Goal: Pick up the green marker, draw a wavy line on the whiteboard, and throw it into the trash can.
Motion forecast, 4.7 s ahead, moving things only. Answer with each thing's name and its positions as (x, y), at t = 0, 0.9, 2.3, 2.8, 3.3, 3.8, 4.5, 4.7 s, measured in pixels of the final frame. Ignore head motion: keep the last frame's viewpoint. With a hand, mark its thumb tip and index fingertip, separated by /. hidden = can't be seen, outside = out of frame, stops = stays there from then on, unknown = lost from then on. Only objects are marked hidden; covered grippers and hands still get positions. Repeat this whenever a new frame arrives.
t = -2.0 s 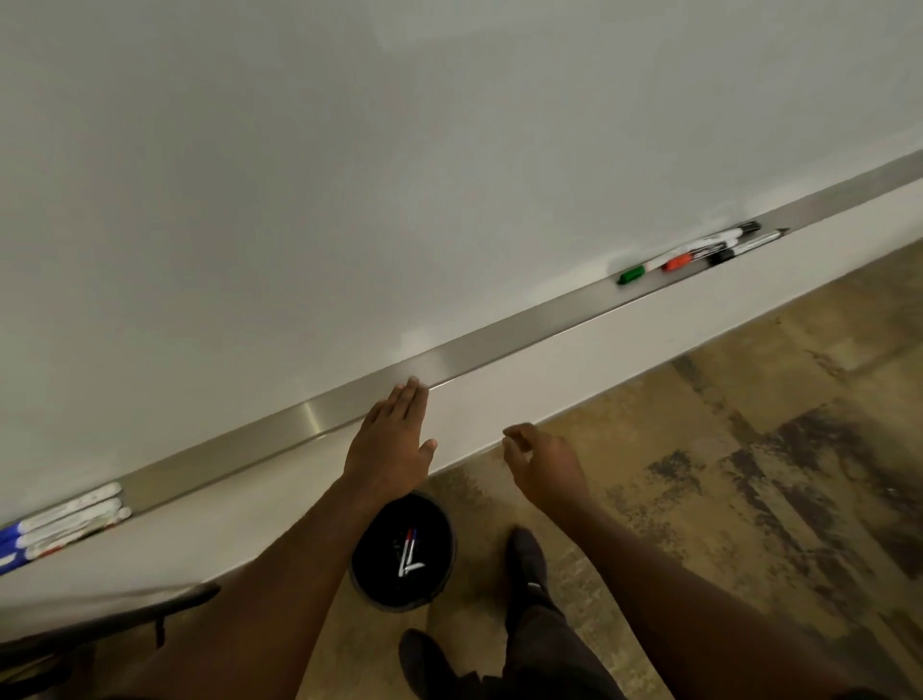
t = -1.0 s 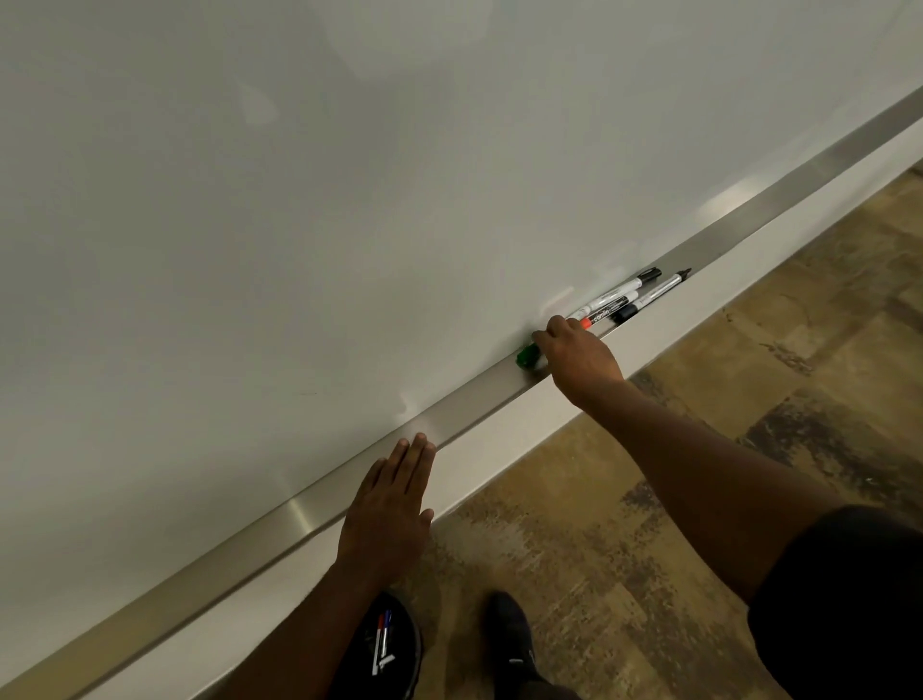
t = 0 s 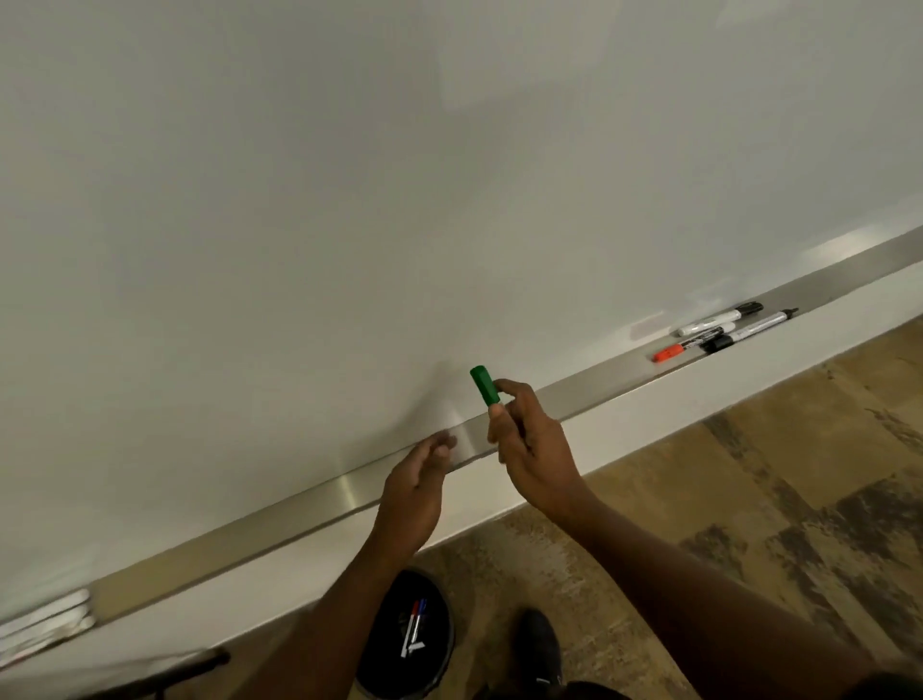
green marker: (498, 410) (245, 544) hidden hidden hidden hidden (308, 244) (296, 322)
left hand: (446, 448)/(454, 431) (202, 519)/(244, 523) unknown
right hand: (496, 405)/(488, 387) (234, 547)/(222, 591) unknown

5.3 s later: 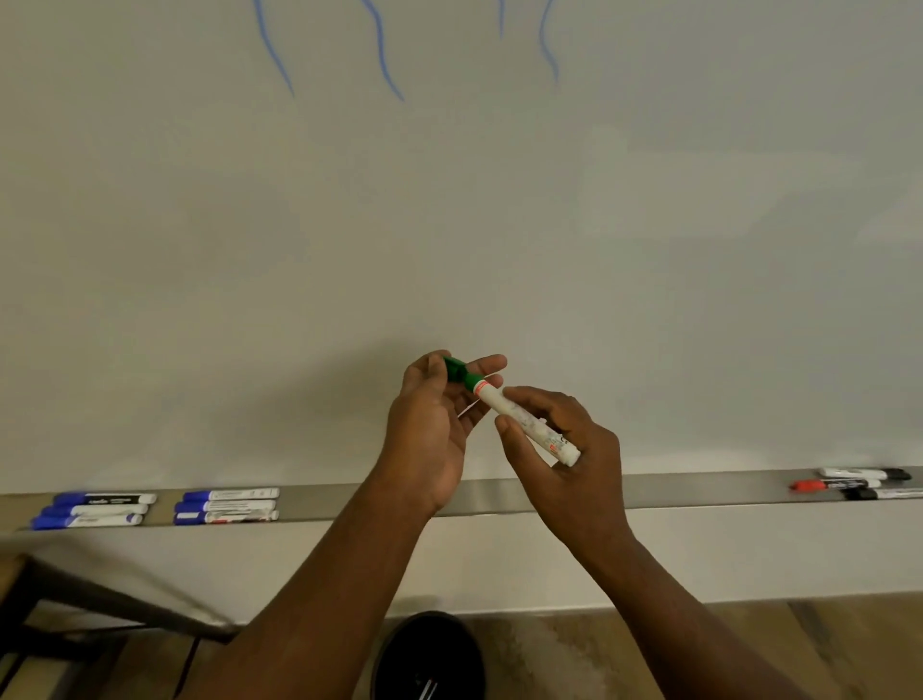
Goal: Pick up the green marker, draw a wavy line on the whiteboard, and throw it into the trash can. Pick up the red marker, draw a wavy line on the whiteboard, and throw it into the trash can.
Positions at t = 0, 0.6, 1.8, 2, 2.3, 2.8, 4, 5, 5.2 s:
green marker: (519, 416) (501, 454) outside (451, 678) (451, 678) (451, 678) hidden hidden hidden
red marker: (834, 485) (834, 485) (834, 485) (834, 485) (834, 485) (834, 485) (809, 492) (630, 511) (565, 527)
left hand: (430, 361)/(456, 359) (420, 406)/(438, 404) (426, 539)/(423, 496) (428, 537)/(424, 495) (464, 541)/(462, 495) (577, 541)/(581, 494) (672, 535)/(694, 491) (599, 469)/(606, 471) (550, 447)/(574, 460)
right hand: (503, 420)/(506, 389) (477, 461)/(475, 425) outside/(478, 693) outside/(490, 666) (532, 655)/(527, 652) (648, 533)/(648, 521) (820, 488)/(805, 475) (648, 463)/(625, 466) (576, 467)/(553, 493)

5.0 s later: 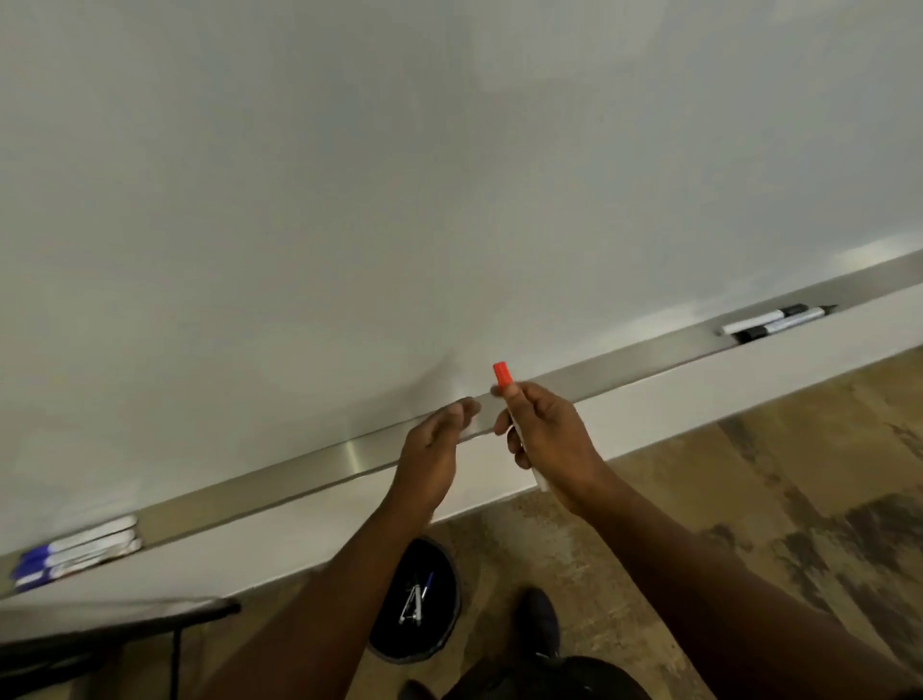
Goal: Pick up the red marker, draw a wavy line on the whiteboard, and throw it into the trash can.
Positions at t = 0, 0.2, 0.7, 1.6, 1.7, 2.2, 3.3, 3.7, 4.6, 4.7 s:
red marker: (521, 426) (448, 467) (317, 429) (310, 425) (325, 425) (343, 144) hidden hidden hidden hidden
left hand: (456, 408)/(473, 402) (384, 406)/(422, 408) (228, 410)/(268, 418) (184, 379)/(238, 369) (150, 355)/(208, 342) outside unknown
right hand: (502, 390)/(483, 397) (409, 426)/(392, 461) (271, 427)/(271, 455) (264, 435)/(256, 456) (289, 444)/(267, 437) (315, 131)/(247, 24) unknown

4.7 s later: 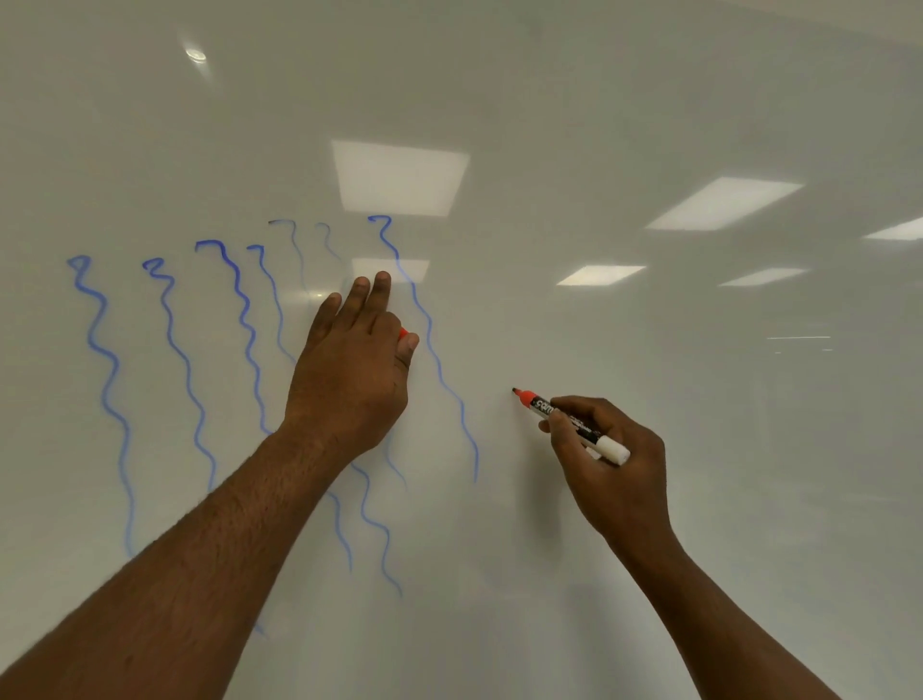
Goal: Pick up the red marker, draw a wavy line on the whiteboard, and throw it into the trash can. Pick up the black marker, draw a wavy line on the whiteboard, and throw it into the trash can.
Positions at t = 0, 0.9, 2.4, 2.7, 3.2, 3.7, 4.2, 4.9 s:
red marker: (571, 426) (613, 683) outside outside hidden hidden hidden hidden
left hand: (405, 333)/(387, 343) (448, 490)/(455, 506) outside outside outside outside outside outside
right hand: (560, 417)/(554, 411) outside/(592, 666) outside outside unknown

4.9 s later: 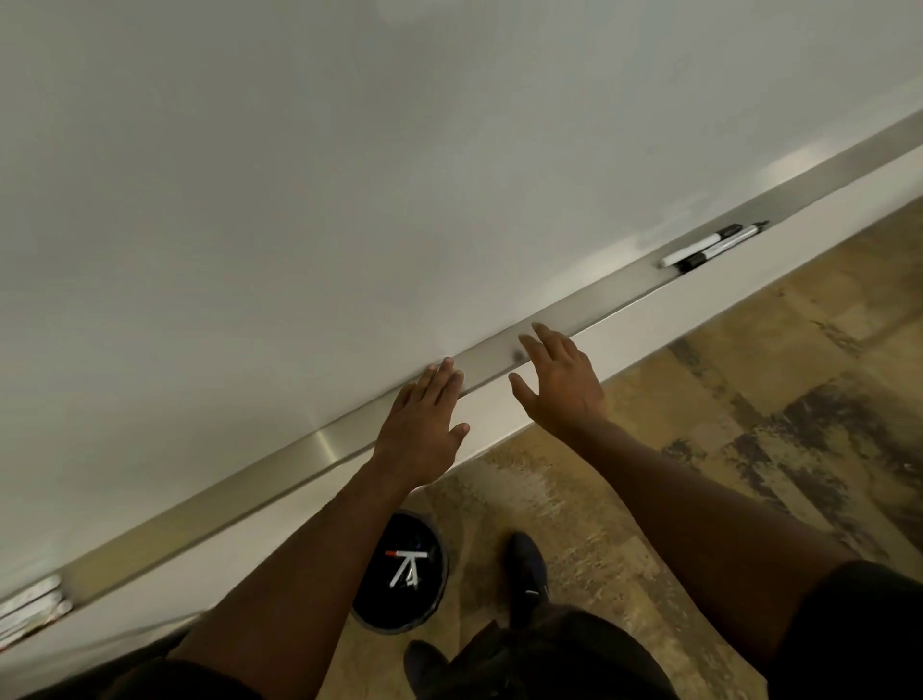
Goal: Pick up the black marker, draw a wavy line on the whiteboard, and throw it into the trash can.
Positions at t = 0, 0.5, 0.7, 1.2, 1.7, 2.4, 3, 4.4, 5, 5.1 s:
white marker with black cap: (701, 245) (701, 245) (697, 249) (697, 247) (633, 269) (521, 365) (435, 403) (197, 425) hidden hidden
left hand: (470, 417)/(460, 362) (530, 388)/(533, 331) (527, 391)/(534, 334) (524, 394)/(533, 336) (529, 389)/(529, 336) (467, 375)/(475, 366) (319, 433)/(352, 419) outside unknown
right hand: (517, 369)/(531, 332) (682, 277)/(677, 255) (687, 275)/(674, 256) (677, 269)/(673, 264) (635, 289)/(620, 266) (568, 340)/(559, 343) (376, 415)/(376, 431) outside unknown

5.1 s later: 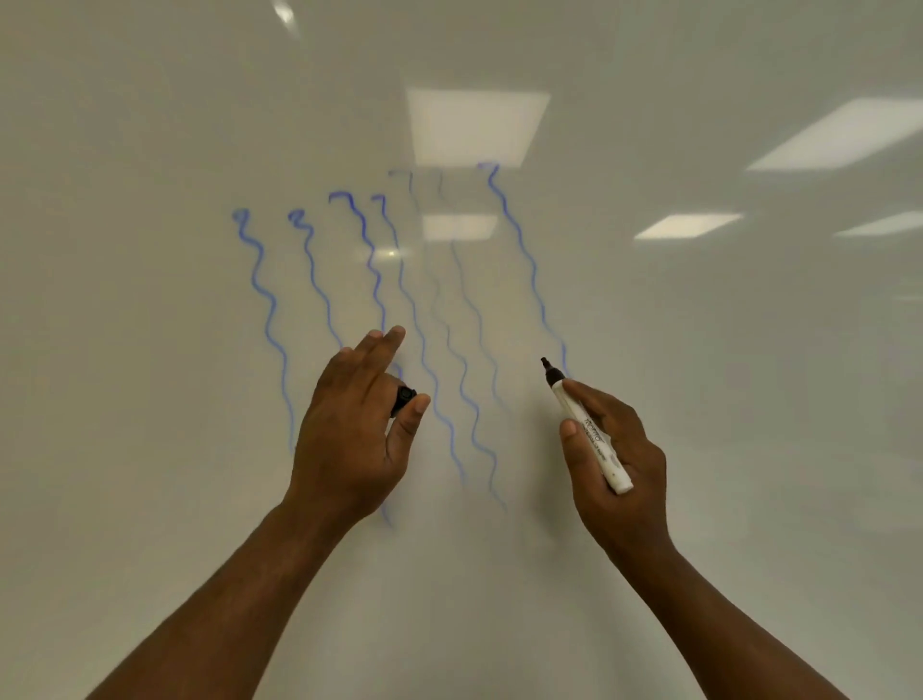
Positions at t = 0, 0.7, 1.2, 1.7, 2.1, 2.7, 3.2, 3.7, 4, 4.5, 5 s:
white marker with black cap: (588, 429) (598, 214) (607, 213) (647, 300) (674, 377) (700, 543) outside outside outside outside outside
left hand: (416, 395)/(400, 410) (512, 267)/(490, 272) (515, 264)/(488, 268) (518, 269)/(488, 253) (516, 270)/(489, 232) (531, 355)/(499, 323) (505, 646)/(541, 685) outside outside outside outside
right hand: (575, 423)/(570, 385) (586, 208)/(582, 173) (596, 204)/(577, 193) (639, 295)/(623, 302) (667, 366)/(643, 350) (683, 542)/(672, 514) outside outside outside outside outside

